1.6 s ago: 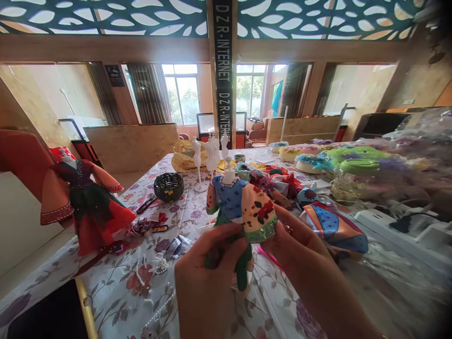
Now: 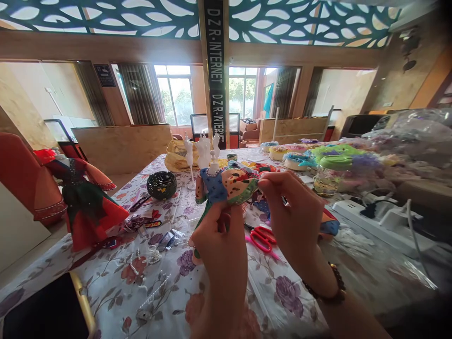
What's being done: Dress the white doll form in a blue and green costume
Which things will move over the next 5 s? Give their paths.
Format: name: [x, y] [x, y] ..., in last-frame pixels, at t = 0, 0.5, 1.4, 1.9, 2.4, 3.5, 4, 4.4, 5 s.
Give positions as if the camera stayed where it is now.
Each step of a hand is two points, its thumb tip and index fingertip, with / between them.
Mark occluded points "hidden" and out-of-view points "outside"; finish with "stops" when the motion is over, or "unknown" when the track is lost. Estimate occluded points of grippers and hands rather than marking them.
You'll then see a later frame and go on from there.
white doll form in blue and green costume: [218, 205] [215, 207] [221, 212] [217, 209] hidden [217, 216] stops
left hand: [238, 200]/[241, 205] [240, 208]/[245, 209] [247, 226]/[254, 227] unknown
right hand: [262, 180]/[258, 188] [270, 187]/[266, 194] [251, 207]/[269, 193] [232, 231]/[242, 208] [199, 279]/[182, 264] [232, 202]/[232, 199] [231, 198]/[227, 206] [228, 203]/[227, 208] [228, 196]/[228, 204]

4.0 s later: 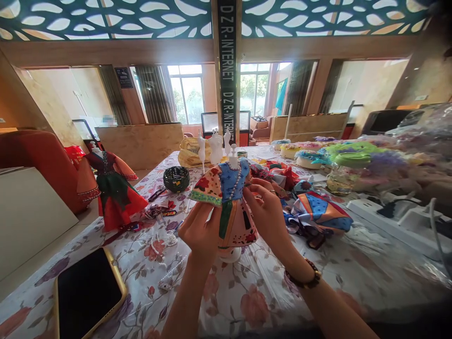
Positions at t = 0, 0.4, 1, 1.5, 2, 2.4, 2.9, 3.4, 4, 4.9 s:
left hand: [218, 201]/[221, 204] [218, 203]/[221, 206] [230, 199]/[219, 190] [222, 195]/[217, 184] [228, 199]/[214, 184] [233, 208]/[220, 196] [232, 212]/[226, 203] [218, 192]/[213, 182] [233, 206]/[222, 190] [236, 201]/[225, 183]
right hand: [243, 187]/[239, 194] [240, 191]/[239, 196] [240, 185]/[240, 193] [243, 186]/[233, 189] [239, 197]/[242, 188] [245, 199]/[246, 191] [257, 163]/[259, 156] [232, 154]/[228, 150] [218, 154]/[216, 157] [232, 179]/[232, 159]

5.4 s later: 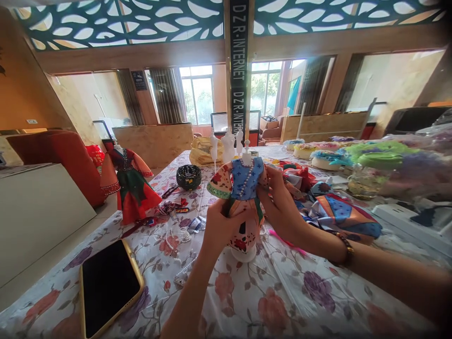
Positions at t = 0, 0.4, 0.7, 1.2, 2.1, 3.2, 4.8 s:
white doll form in blue and green costume: [245, 202] [246, 201] [246, 201] [246, 202] [246, 201] [248, 200] [222, 204]
left hand: [254, 211]/[244, 205] [255, 227]/[246, 213] [246, 207]/[244, 204] [232, 205]/[230, 201] [237, 197]/[238, 194] [252, 217]/[228, 199] [228, 204]/[214, 186]
right hand: [258, 186]/[256, 170] [265, 190]/[265, 178] [262, 207]/[261, 199] [258, 199]/[253, 196] [256, 194]/[253, 190] [283, 183]/[276, 161] [262, 134]/[256, 138]

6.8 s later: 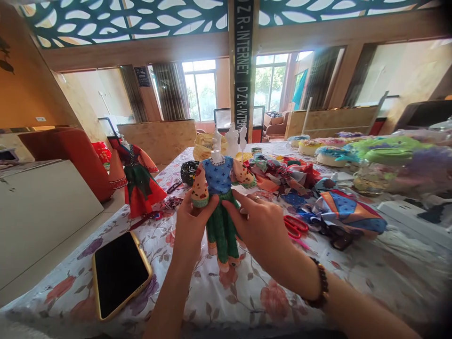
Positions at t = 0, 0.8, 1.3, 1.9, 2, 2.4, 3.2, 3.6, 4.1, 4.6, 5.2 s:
white doll form in blue and green costume: [220, 201] [222, 198] [221, 198] [220, 198] [220, 198] [223, 199] [225, 201] [226, 199] [232, 200] [236, 198] [239, 199]
left hand: [218, 195]/[209, 185] [223, 195]/[212, 186] [225, 196]/[211, 184] [224, 191]/[211, 183] [223, 192]/[211, 181] [224, 191]/[211, 182] [224, 192]/[214, 178] [230, 201]/[212, 185] [236, 198]/[214, 186] [238, 198]/[215, 185] [241, 198]/[219, 187]
right hand: [226, 202]/[229, 197] [232, 202]/[223, 199] [230, 193]/[225, 195] [227, 190]/[223, 193] [228, 192]/[226, 190] [248, 194]/[239, 196] [233, 190]/[230, 194] [238, 190]/[228, 198] [242, 189]/[228, 189] [244, 190]/[242, 203] [248, 195]/[247, 210]

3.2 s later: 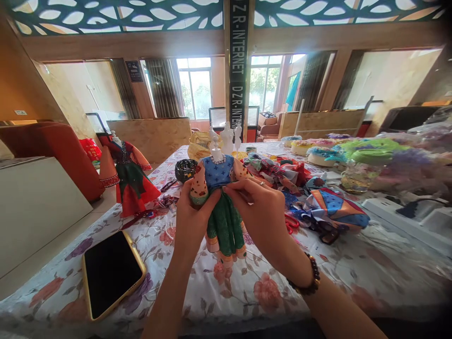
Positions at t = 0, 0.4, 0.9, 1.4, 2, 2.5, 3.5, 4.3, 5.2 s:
white doll form in blue and green costume: [220, 198] [221, 196] [227, 197] [231, 196] [234, 196] [223, 193] stops
left hand: [220, 189]/[209, 176] [226, 198]/[208, 182] [231, 195]/[210, 183] [233, 195]/[210, 183] [236, 196]/[215, 184] [229, 190]/[208, 182] [232, 193]/[207, 181] [228, 191]/[206, 183] [226, 136]/[232, 129]
right hand: [229, 187]/[225, 191] [233, 187]/[223, 195] [237, 186]/[223, 186] [239, 187]/[237, 200] [243, 192]/[241, 207] [245, 192]/[239, 199] [242, 190]/[237, 198] [241, 192]/[232, 200] [234, 182]/[236, 193]

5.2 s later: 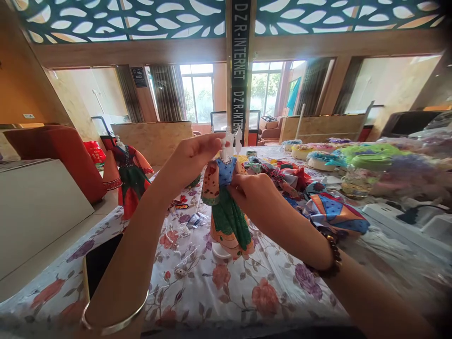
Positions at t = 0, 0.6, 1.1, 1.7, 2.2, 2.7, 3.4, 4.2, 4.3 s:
white doll form in blue and green costume: [225, 199] [225, 199] [222, 199] [224, 198] [224, 198] [228, 199] [232, 197] [237, 194] [236, 194]
left hand: [225, 143]/[231, 137] [231, 149]/[236, 148] [226, 147]/[230, 150] [226, 148]/[232, 152] [225, 147]/[232, 148] [228, 147]/[233, 143] [232, 145]/[235, 142] [248, 143]/[243, 141] [248, 143]/[244, 140]
right hand: [233, 187]/[235, 198] [230, 190]/[226, 193] [231, 192]/[226, 191] [235, 192]/[225, 199] [260, 195]/[241, 193] [260, 183]/[262, 201] [246, 270]/[243, 265] [259, 212]/[252, 206] [256, 211]/[250, 203]

